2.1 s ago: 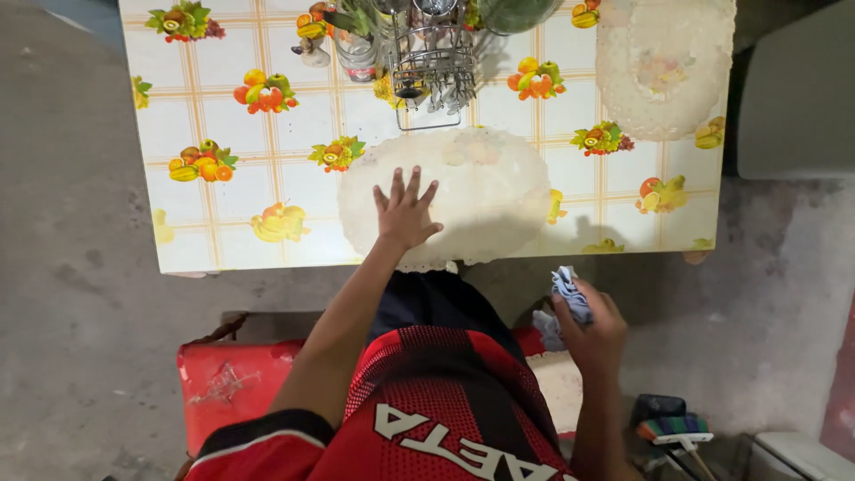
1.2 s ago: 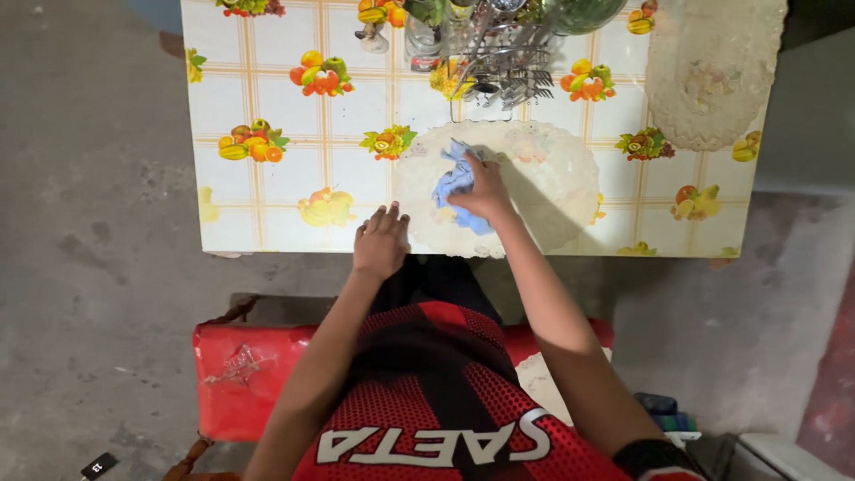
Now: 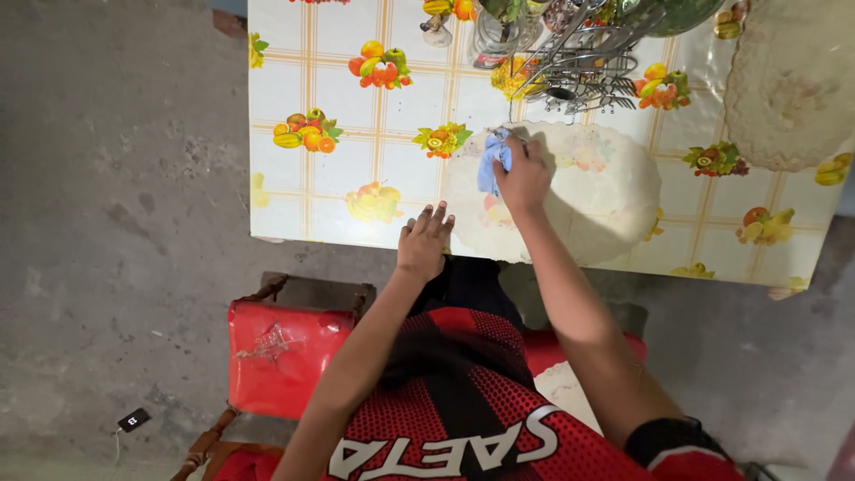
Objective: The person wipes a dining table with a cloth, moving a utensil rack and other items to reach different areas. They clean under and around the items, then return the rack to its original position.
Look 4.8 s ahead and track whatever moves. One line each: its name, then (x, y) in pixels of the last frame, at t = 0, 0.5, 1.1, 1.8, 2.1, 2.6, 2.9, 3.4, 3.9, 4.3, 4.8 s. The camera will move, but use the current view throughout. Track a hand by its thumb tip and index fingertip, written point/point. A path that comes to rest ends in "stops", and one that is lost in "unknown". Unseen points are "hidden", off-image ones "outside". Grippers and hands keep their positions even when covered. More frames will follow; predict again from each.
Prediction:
light blue cloth: (494, 162) (506, 190) (503, 202) (478, 162) (605, 149) (502, 202) (633, 201) (534, 216) (512, 211) (600, 202) (487, 205)
translucent oval lace placemat: (552, 194) (546, 226) (544, 220) (540, 185) stops
left hand: (436, 255)/(450, 217) (440, 248)/(445, 222) (461, 269)/(463, 215) (459, 249)/(455, 207) (467, 250)/(456, 206) (459, 248)/(461, 204) (459, 253)/(459, 205) (452, 240)/(456, 206) (457, 242)/(460, 207) (464, 243)/(459, 205) (466, 245)/(460, 204)
right hand: (496, 162)/(508, 137) (508, 198)/(520, 180) (504, 213)/(516, 195) (473, 179)/(480, 153) (600, 150)/(622, 129) (499, 213)/(512, 192) (631, 197)/(659, 189) (527, 226)/(544, 211) (510, 218)/(524, 201) (592, 201)/(618, 198) (485, 217)/(500, 199)

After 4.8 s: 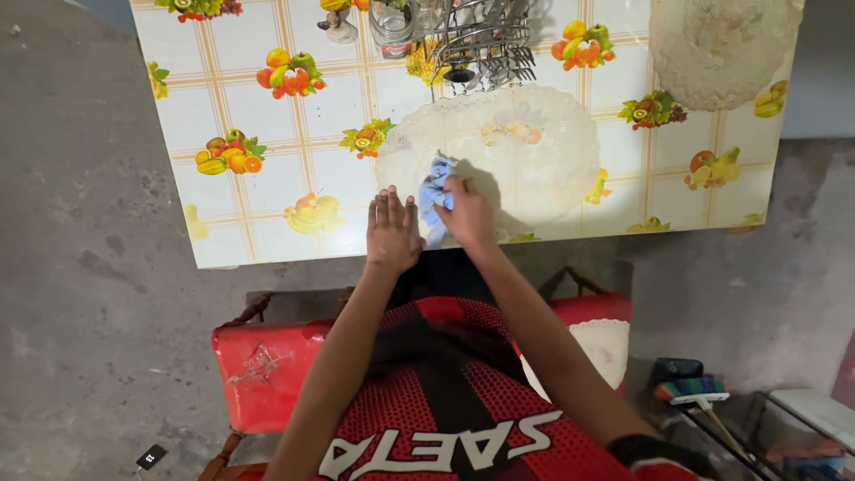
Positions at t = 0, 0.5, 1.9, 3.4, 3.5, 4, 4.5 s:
light blue cloth: (437, 194) (569, 145) (547, 222) (595, 288) (590, 281) (633, 258) (571, 228)
translucent oval lace placemat: (488, 163) (488, 163) (476, 173) (499, 262) (490, 261) (497, 242) (481, 214)
left hand: (420, 238)/(408, 197) (395, 235)/(382, 195) (383, 233)/(378, 211) (405, 302)/(423, 295) (404, 307)/(424, 303) (395, 232)/(395, 223) (426, 238)/(436, 208)
right hand: (437, 205)/(448, 185) (568, 143)/(589, 130) (547, 218)/(577, 197) (588, 269)/(643, 218) (589, 261)/(616, 224) (620, 236)/(621, 223) (566, 216)/(588, 197)

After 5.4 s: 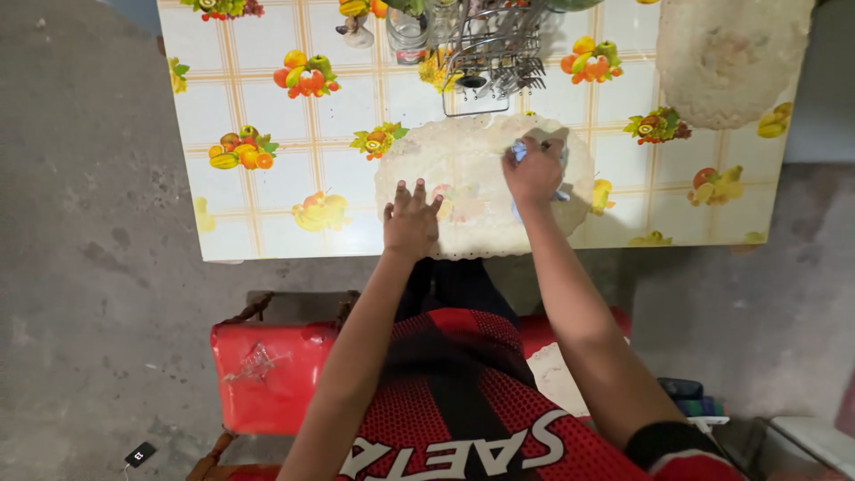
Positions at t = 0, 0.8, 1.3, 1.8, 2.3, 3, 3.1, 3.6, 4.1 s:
light blue cloth: (534, 160) (559, 158) (487, 158) (560, 217) (527, 248) (503, 188) stops
wire utensil rack with cutlery: (490, 60) (490, 60) (490, 60) (490, 60) (490, 60) (490, 60) (503, 45) (506, 55) (493, 66)
glass jar with plant cutting: (407, 35) (407, 35) (407, 35) (407, 35) (407, 35) (407, 35) (407, 35) (407, 35) outside
left hand: (431, 219)/(439, 196) (433, 234)/(445, 196) (430, 238)/(442, 193) (426, 237)/(441, 190) (423, 227)/(426, 187) (457, 67)/(437, 46) (465, 56)/(448, 39) (474, 39)/(460, 24) outside
right hand: (511, 156)/(521, 141) (554, 141)/(564, 128) (453, 179)/(450, 161) (542, 225)/(555, 209) (540, 254)/(556, 241) (588, 56)/(579, 43) (576, 39)/(563, 29) (583, 35)/(554, 36) outside

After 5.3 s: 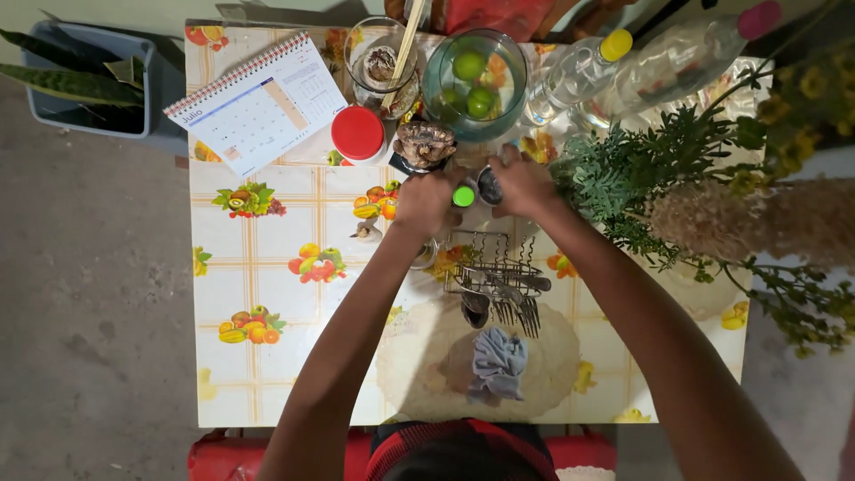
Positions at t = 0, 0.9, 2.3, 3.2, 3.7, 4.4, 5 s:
white and blue mug: (493, 184) (494, 159) stops
glass jar with plant cutting: (422, 251) hidden (414, 246) (368, 225) (358, 183) (372, 171) (372, 171)
left hand: (456, 220)/(463, 172) (460, 232)/(463, 187) (424, 278)/(389, 236) (396, 239)/(348, 210) (386, 204)/(340, 171) (428, 244)/(395, 212) (428, 216)/(430, 185)
right hand: (497, 221)/(494, 162) (485, 189)/(506, 134) (578, 273)/(565, 252) (591, 318)/(577, 303) (596, 331)/(580, 318) (584, 329)/(568, 320) (528, 356)/(530, 347)

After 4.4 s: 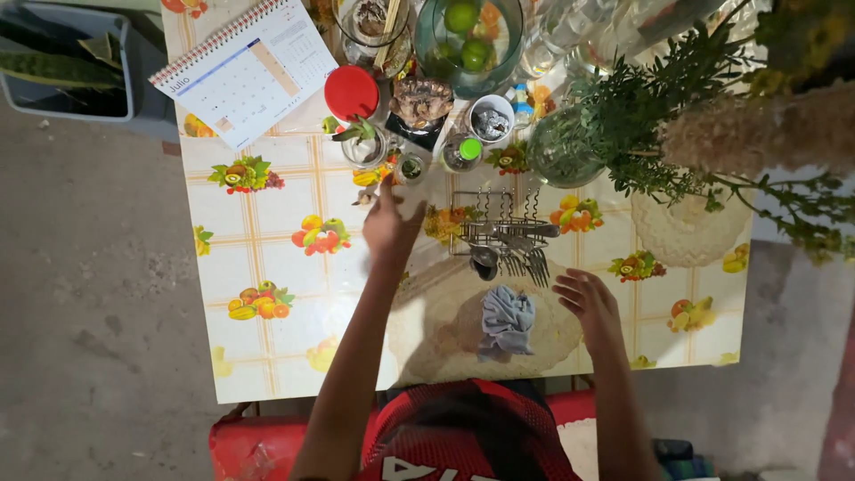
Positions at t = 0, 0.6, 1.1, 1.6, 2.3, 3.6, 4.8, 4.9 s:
light blue cloth: (506, 322) (506, 322) (504, 320) (500, 318) (553, 324) (462, 310) (598, 408) (595, 413)
small glass jar: (412, 167) (418, 156) (429, 153) stops
small figurine: (365, 199) (365, 199) (367, 206) (407, 177) stops
left hand: (424, 205)/(389, 176) (422, 178)/(422, 146) (377, 212)/(364, 190) (389, 226)/(366, 199) (466, 385)/(484, 360) (483, 388)/(490, 355) (488, 384)/(499, 356) (487, 383)/(498, 356)
right hand: (584, 278)/(568, 272) (531, 312)/(532, 304) (501, 339)/(522, 301) (489, 340)/(495, 305) (550, 332)/(552, 314) (463, 325)/(457, 308) (610, 390)/(614, 377) (605, 392)/(609, 378)

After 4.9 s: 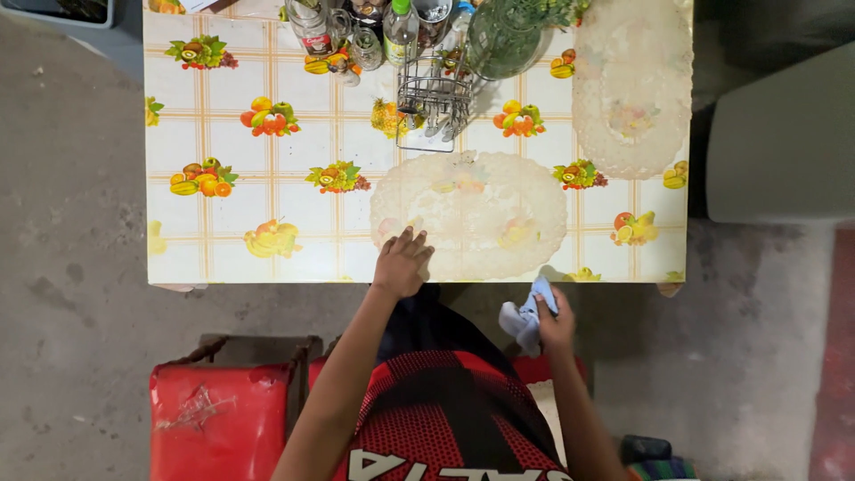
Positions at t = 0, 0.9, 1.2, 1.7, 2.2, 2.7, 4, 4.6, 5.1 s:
light blue cloth: (528, 317) (454, 268) (425, 276) (386, 404) outside outside outside outside outside
cream oval lace placemat: (544, 412) (544, 412) (544, 412) (544, 412) (544, 412) (544, 412) outside outside outside
left hand: (418, 274)/(430, 249) (457, 273)/(438, 245) (419, 272)/(410, 263) (332, 449)/(347, 430) outside outside outside outside outside
right hand: (539, 296)/(545, 287) (476, 265)/(463, 247) (444, 255)/(413, 246) (383, 347)/(359, 373) outside outside outside outside outside

